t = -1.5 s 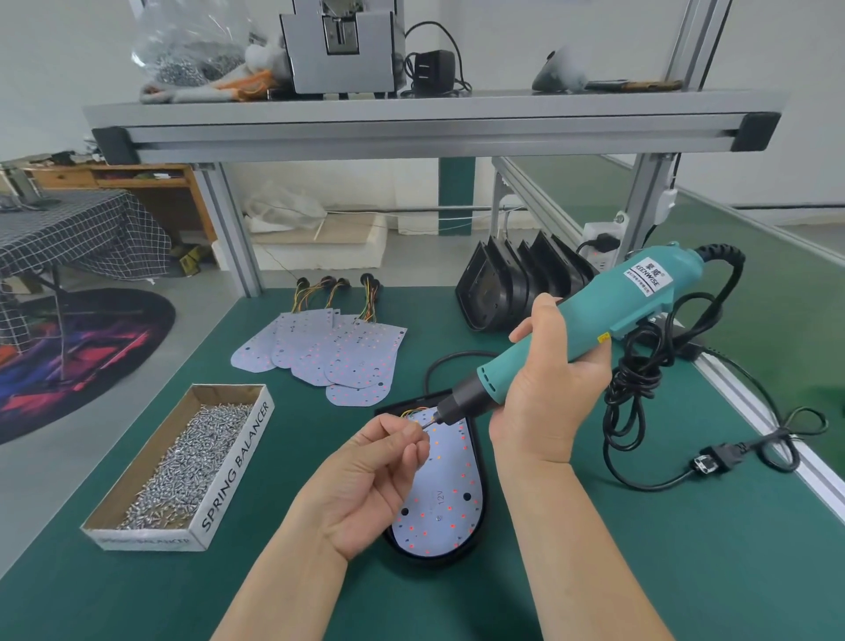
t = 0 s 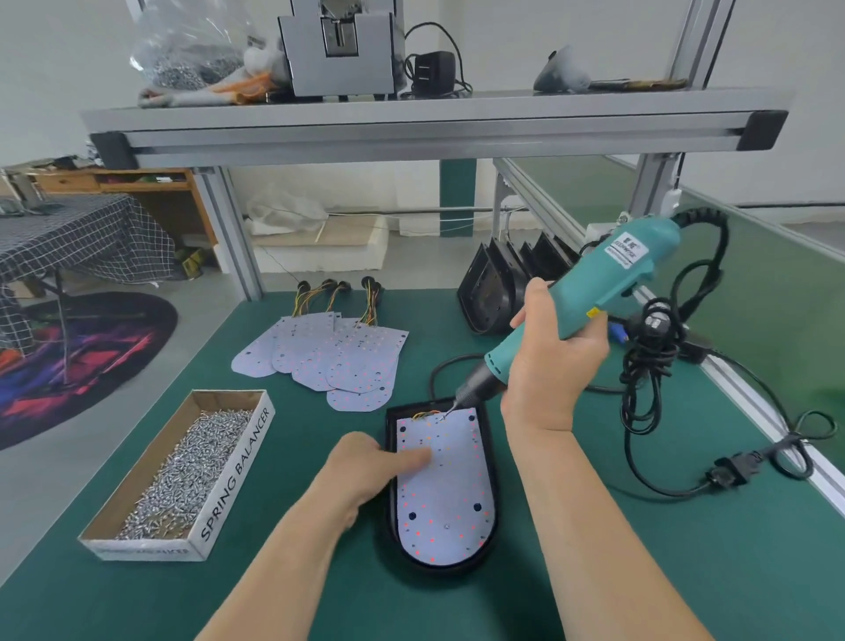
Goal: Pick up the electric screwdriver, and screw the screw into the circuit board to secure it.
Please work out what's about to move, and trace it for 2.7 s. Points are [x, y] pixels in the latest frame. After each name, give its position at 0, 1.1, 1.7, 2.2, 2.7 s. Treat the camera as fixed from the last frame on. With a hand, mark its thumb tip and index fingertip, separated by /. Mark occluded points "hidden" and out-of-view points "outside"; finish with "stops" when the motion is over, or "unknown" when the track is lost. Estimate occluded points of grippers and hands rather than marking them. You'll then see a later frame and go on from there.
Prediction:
teal electric screwdriver: [570, 304] [452, 306] [508, 285] [629, 418] [658, 432]
left hand: [430, 452]/[382, 462] [438, 457]/[437, 448] stops
right hand: [537, 283]/[546, 297] [427, 304]/[442, 317] [478, 266]/[489, 276] [597, 402]/[646, 391] [599, 392]/[592, 371]

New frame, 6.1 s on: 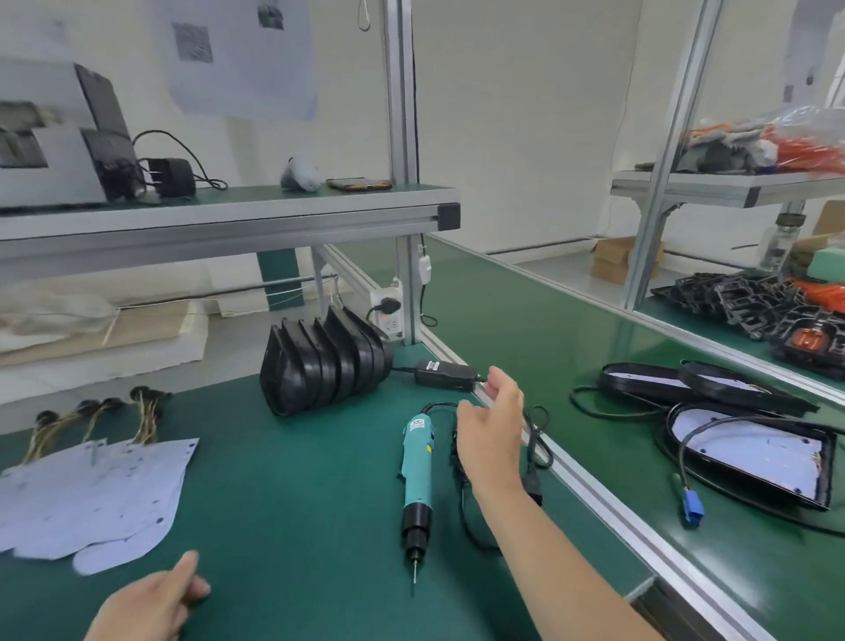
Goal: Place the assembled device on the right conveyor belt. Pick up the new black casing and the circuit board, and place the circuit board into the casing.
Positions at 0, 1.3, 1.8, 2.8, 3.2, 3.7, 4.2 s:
black plastic casing: [283, 371] [283, 371] [281, 373] [277, 381] [274, 381] [256, 415] [247, 521]
white circuit board with cable: [99, 496] [99, 496] [99, 496] [131, 489] [112, 500] [33, 519] outside

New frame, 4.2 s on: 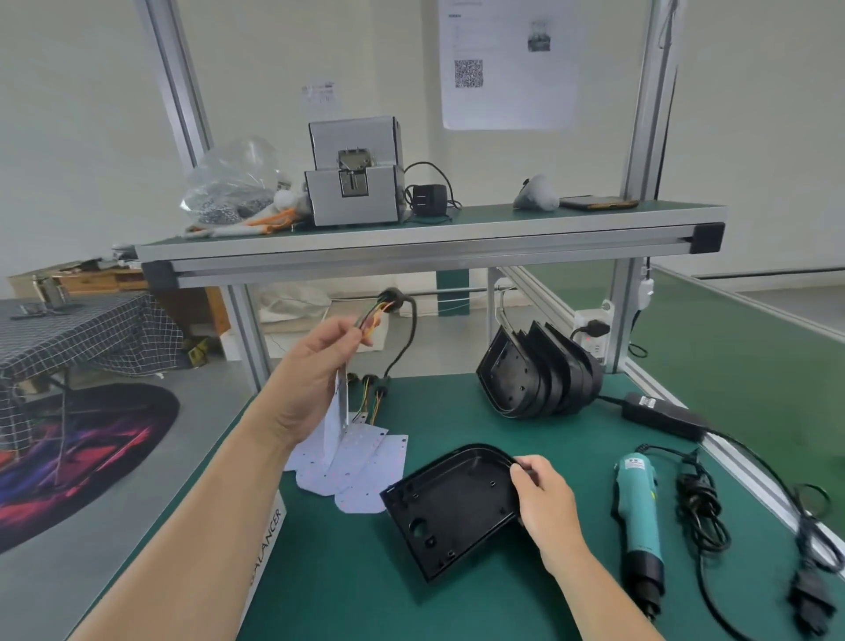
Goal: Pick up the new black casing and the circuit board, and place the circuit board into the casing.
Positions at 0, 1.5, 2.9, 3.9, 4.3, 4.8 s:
black plastic casing: [456, 508] [445, 565] [442, 423] [456, 409] [418, 416] [418, 404]
white circuit board with cable: [335, 416] [338, 586] [396, 554] [404, 535] [433, 550] [481, 594]
left hand: [362, 336]/[370, 343] [410, 533]/[391, 541] [381, 426]/[418, 439] [433, 408]/[442, 412] [373, 439]/[407, 397] [372, 407]/[374, 413]
right hand: [514, 467]/[506, 468] [463, 469]/[469, 492] [474, 348]/[437, 268] [468, 359]/[459, 342] [441, 373]/[404, 354] [451, 351]/[442, 321]

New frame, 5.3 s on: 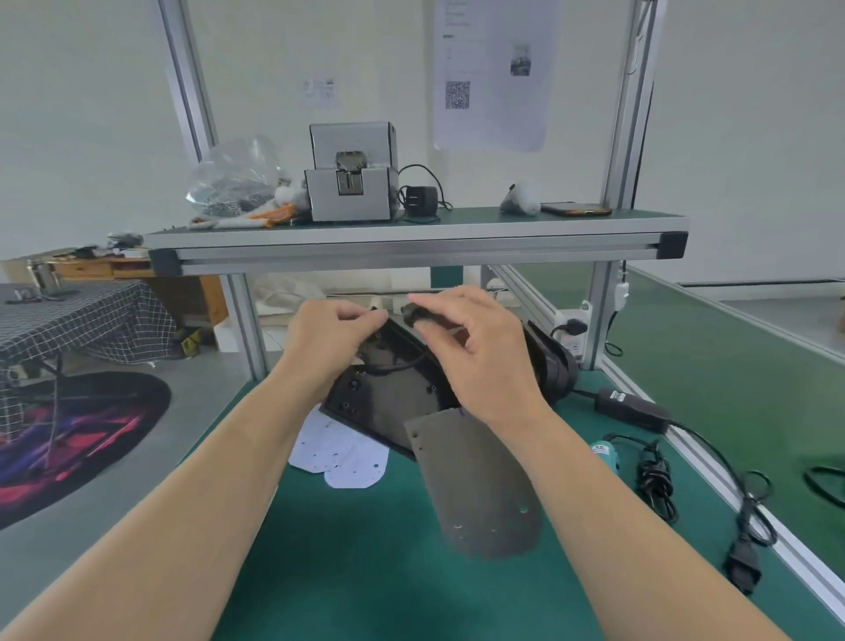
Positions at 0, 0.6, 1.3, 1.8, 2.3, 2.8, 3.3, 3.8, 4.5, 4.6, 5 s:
black plastic casing: [389, 394] [416, 367] [461, 306] [503, 301] [497, 305] [585, 192] [472, 285] [438, 340] [444, 370] [446, 373] [445, 392]
white circuit board with cable: [475, 482] [515, 458] [516, 457] [582, 385] [519, 411] [569, 343] [489, 399] [451, 412] [461, 460] [463, 459] [473, 460]
left hand: [387, 309]/[387, 320] [390, 283]/[391, 299] [496, 196]/[475, 233] [546, 175]/[514, 212] [486, 288]/[490, 251] [584, 164]/[584, 116] [477, 249]/[483, 219] [435, 307]/[442, 282] [431, 330]/[453, 306] [431, 332]/[455, 311] [433, 344]/[458, 325]
right hand: [425, 318]/[415, 295] [444, 311]/[416, 277] [476, 257]/[466, 249] [498, 237]/[515, 186] [506, 253]/[510, 232] [637, 127]/[662, 123] [497, 238]/[515, 224] [447, 298]/[460, 287] [447, 314]/[473, 304] [448, 317]/[475, 309] [447, 332]/[473, 320]

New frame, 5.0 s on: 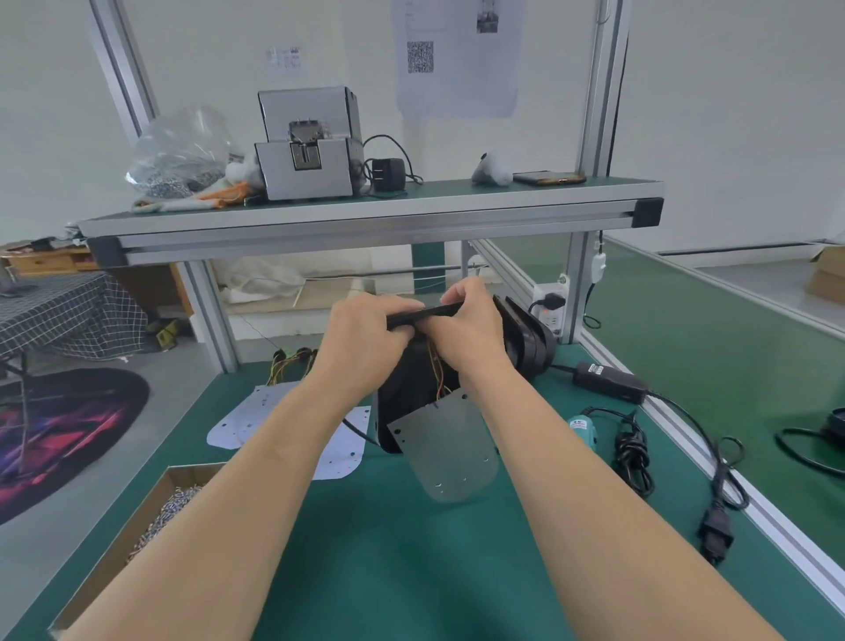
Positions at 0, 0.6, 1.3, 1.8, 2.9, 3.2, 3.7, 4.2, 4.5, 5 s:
black plastic casing: [416, 377] [422, 383] [410, 340] [385, 359] [386, 396] [385, 396] [380, 432] [376, 425] [381, 431] [390, 459]
white circuit board with cable: [446, 445] [450, 448] [424, 458] [419, 477] [382, 398] [384, 397] [380, 435] [376, 426] [379, 432] [389, 459]
left hand: [400, 328]/[426, 306] [407, 335]/[441, 312] [381, 308]/[402, 281] [363, 322]/[386, 307] [351, 279]/[387, 318] [355, 330]/[376, 325] [354, 345]/[385, 356] [370, 369]/[373, 351] [376, 368]/[376, 355] [384, 384]/[384, 384]
right hand: [416, 314]/[443, 300] [430, 318]/[448, 296] [426, 417]/[387, 449] [430, 412]/[418, 386] [401, 354]/[438, 287] [423, 330]/[413, 315] [412, 389]/[393, 367] [430, 362]/[412, 340] [422, 365]/[423, 368] [429, 377]/[429, 390]

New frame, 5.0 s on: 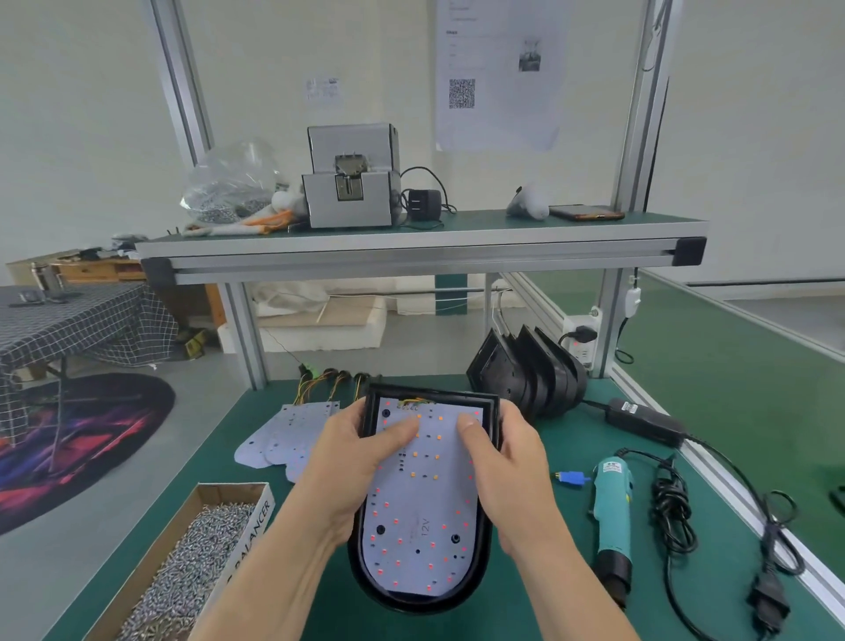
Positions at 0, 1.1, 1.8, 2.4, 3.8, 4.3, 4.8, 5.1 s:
black plastic casing: [424, 497] [383, 463] [366, 518] [356, 575] [358, 510] [357, 499] [357, 491] [374, 495]
white circuit board with cable: [422, 497] [383, 463] hidden hidden [357, 507] hidden hidden hidden
left hand: [421, 420]/[421, 420] [342, 428]/[361, 404] [350, 471]/[355, 461] [397, 490]/[404, 457] [332, 456]/[337, 397] unknown
right hand: [464, 413]/[464, 426] [410, 465]/[395, 433] [426, 470]/[435, 472] [386, 472]/[394, 498] [403, 427]/[404, 457] [414, 425]/[409, 446] [395, 445]/[390, 460] [414, 446]/[408, 454]

